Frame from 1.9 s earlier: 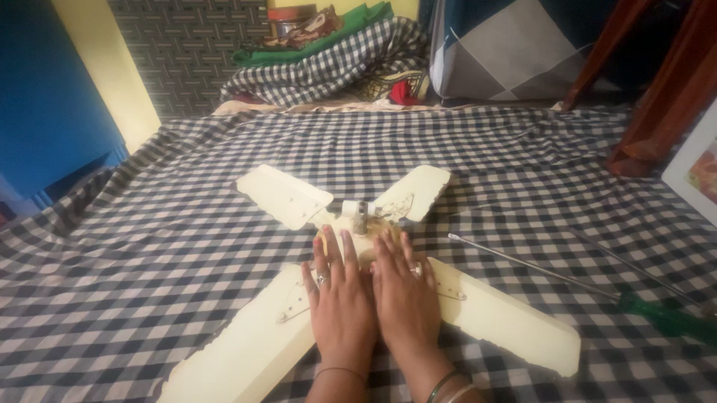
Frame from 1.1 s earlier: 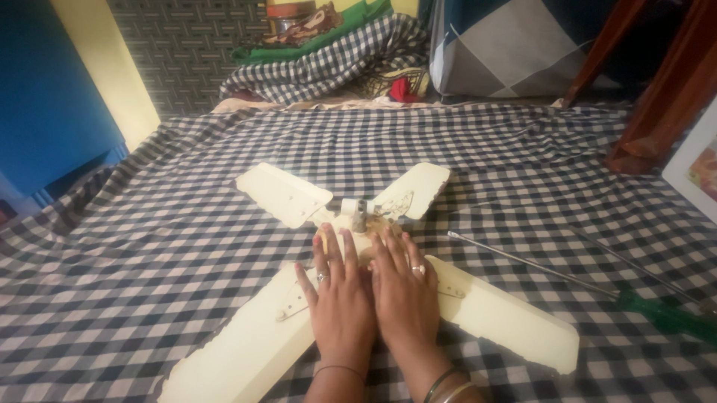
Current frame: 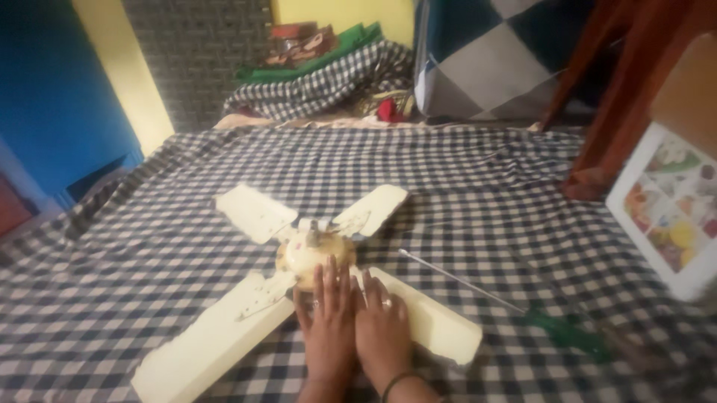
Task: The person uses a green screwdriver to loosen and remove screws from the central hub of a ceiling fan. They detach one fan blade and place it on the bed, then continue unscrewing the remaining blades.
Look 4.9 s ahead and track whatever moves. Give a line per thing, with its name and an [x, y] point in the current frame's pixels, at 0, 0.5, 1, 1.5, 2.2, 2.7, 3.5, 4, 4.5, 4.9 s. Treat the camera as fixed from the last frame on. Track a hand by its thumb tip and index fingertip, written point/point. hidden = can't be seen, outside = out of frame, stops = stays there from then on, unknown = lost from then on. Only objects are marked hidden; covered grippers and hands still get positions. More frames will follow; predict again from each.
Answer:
green-handled screwdriver: [523, 312] [523, 312] [530, 315] [519, 337] [482, 293] [400, 207] [359, 173] [348, 164] [321, 163] [313, 163]
left hand: [345, 315]/[346, 274] [443, 286]/[449, 246] [472, 310]/[472, 274] [470, 307]/[466, 269] [390, 276]/[373, 253] [295, 296]/[299, 291] [307, 285]/[307, 275] [307, 296]/[280, 274] stops
right hand: [363, 311]/[363, 287] [463, 296]/[461, 264] [482, 306]/[480, 288] [484, 305]/[480, 301] [399, 271]/[411, 277] [340, 252]/[359, 248] [327, 179]/[329, 184] [325, 173]/[325, 179] [304, 169]/[301, 175] [298, 172]/[293, 176]

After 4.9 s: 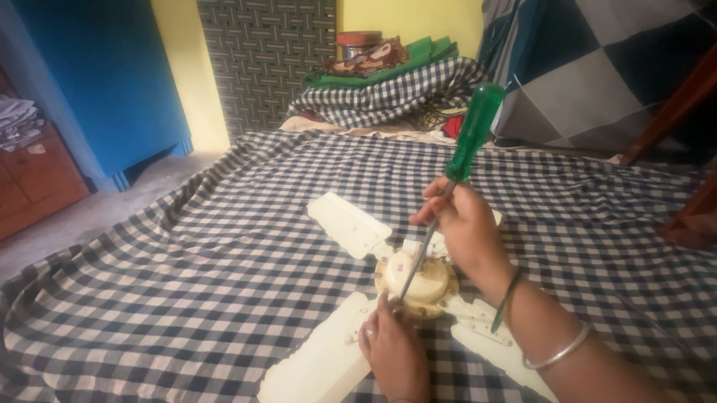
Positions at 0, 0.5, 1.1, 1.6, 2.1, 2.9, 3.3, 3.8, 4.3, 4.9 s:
green-handled screwdriver: [450, 188] [444, 189] [433, 190] [413, 195] [428, 193] [423, 189] [421, 190] [420, 194] [418, 191] [416, 197]
left hand: [408, 316]/[383, 290] [409, 314]/[388, 292] [406, 318]/[397, 296] [404, 259]/[409, 256] [406, 262]/[414, 259] [406, 254]/[414, 253] [393, 209]/[398, 203] [432, 147]/[424, 132] [437, 154]/[413, 149] [431, 148]/[407, 132]
right hand: [434, 196]/[426, 199] [430, 201]/[420, 199] [420, 200]/[415, 206] [406, 201]/[394, 201] [411, 156]/[417, 167] [408, 150]/[416, 167] [407, 153]/[412, 164] [422, 163]/[421, 155] [418, 171]/[426, 156] [411, 176]/[413, 158]

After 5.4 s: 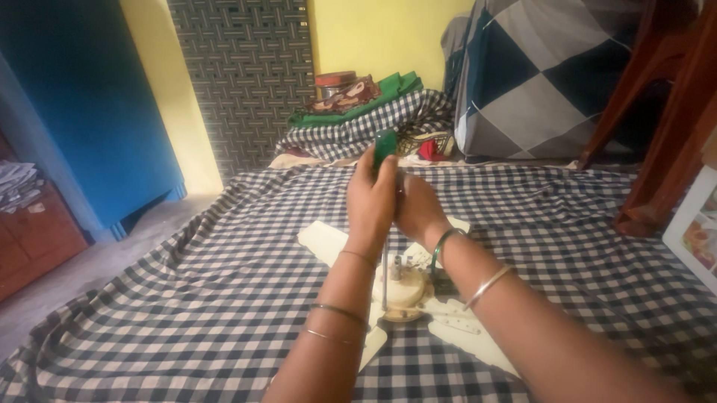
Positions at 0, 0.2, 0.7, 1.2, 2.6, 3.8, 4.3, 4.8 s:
green-handled screwdriver: [387, 210] [388, 210] [390, 211] [393, 210] [392, 212] [451, 218] [508, 284] [507, 320]
left hand: [394, 159]/[379, 143] [395, 163]/[381, 148] [414, 170]/[387, 155] [408, 178]/[385, 167] [422, 183]/[390, 172] [366, 313]/[366, 297] [376, 312]/[373, 314] [382, 313]/[373, 312]
right hand: [387, 188]/[386, 186] [390, 189]/[383, 178] [396, 192]/[398, 201] [395, 186]/[386, 186] [404, 200]/[403, 209] [449, 213]/[448, 190] [515, 280]/[517, 266] [512, 325]/[516, 311]

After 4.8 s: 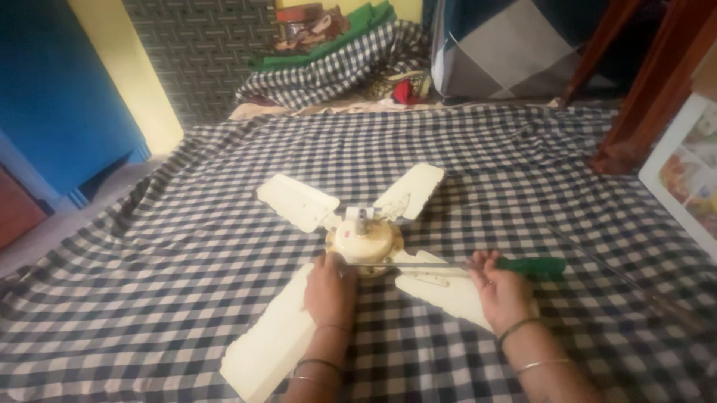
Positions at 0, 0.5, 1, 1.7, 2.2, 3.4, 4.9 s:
green-handled screwdriver: [482, 265] [481, 276] [492, 271] [491, 258] [465, 166] [431, 171] [350, 159]
small metal screw: [343, 269] [328, 250] [269, 274] [256, 279] [262, 284] stops
left hand: [351, 269]/[343, 268] [333, 252]/[328, 251] [275, 274]/[270, 271] [266, 278]/[255, 273] [348, 270]/[346, 267] [270, 286]/[261, 291] [348, 277]/[339, 266]
right hand: [487, 270]/[491, 256] [491, 278]/[495, 267] [505, 272]/[506, 261] [500, 260]/[495, 248] [466, 158]/[472, 141] [428, 163]/[432, 139] [343, 151]/[343, 136]

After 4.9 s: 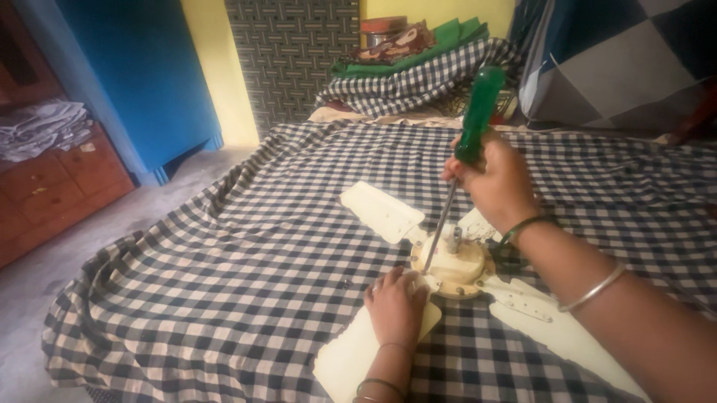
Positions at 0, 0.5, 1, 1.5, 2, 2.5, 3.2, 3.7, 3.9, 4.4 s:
green-handled screwdriver: [459, 171] [461, 168] [455, 173] [443, 161] [439, 165] [440, 164] [439, 167] [443, 169] [453, 167] [454, 168]
left hand: [425, 288]/[416, 276] [426, 289]/[417, 277] [422, 237]/[421, 225] [428, 218]/[435, 220] [432, 217]/[436, 211] [432, 217]/[430, 212] [440, 219]/[431, 213] [432, 217]/[434, 209] [437, 221]/[432, 211] [446, 221]/[432, 216]
right hand: [453, 163]/[456, 148] [454, 157]/[457, 143] [446, 160]/[445, 152] [421, 134]/[439, 122] [446, 103]/[444, 96] [431, 103]/[464, 64] [419, 119]/[441, 105] [434, 116]/[465, 71] [445, 111]/[474, 88] [442, 123]/[486, 76]

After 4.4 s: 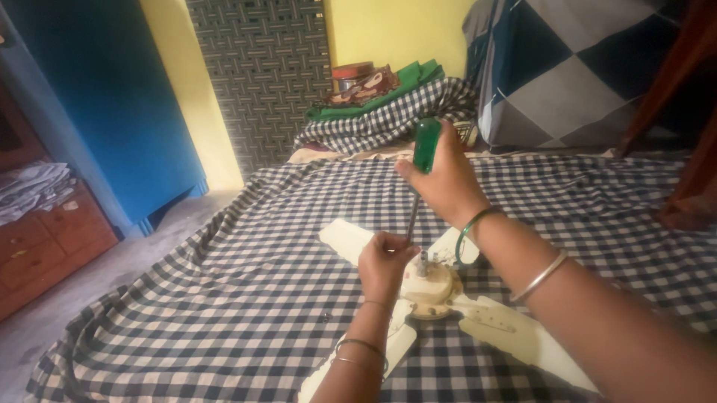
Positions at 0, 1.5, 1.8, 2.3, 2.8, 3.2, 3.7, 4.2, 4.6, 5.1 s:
green-handled screwdriver: [416, 201] [427, 205] [424, 202] [427, 214] [425, 212] [508, 200] [548, 298] [559, 318] [546, 318] [552, 318]
small metal screw: hidden hidden hidden hidden hidden [388, 295] [381, 286] [341, 289] [307, 313] hidden
left hand: [416, 249]/[403, 246] [415, 261]/[412, 255] [405, 269]/[409, 259] [409, 271]/[405, 263] [398, 279]/[392, 266] [385, 300]/[389, 287] [388, 290]/[387, 290] [344, 287]/[338, 292] [308, 312]/[304, 312] [333, 313]/[331, 317]
right hand: [398, 164]/[430, 123] [410, 187]/[429, 185] [422, 188]/[419, 164] [411, 203]/[423, 208] [418, 205]/[416, 176] [511, 190]/[510, 182] [554, 294]/[551, 290] [568, 319]/[569, 316] [557, 317]/[552, 312] [563, 319]/[559, 316]

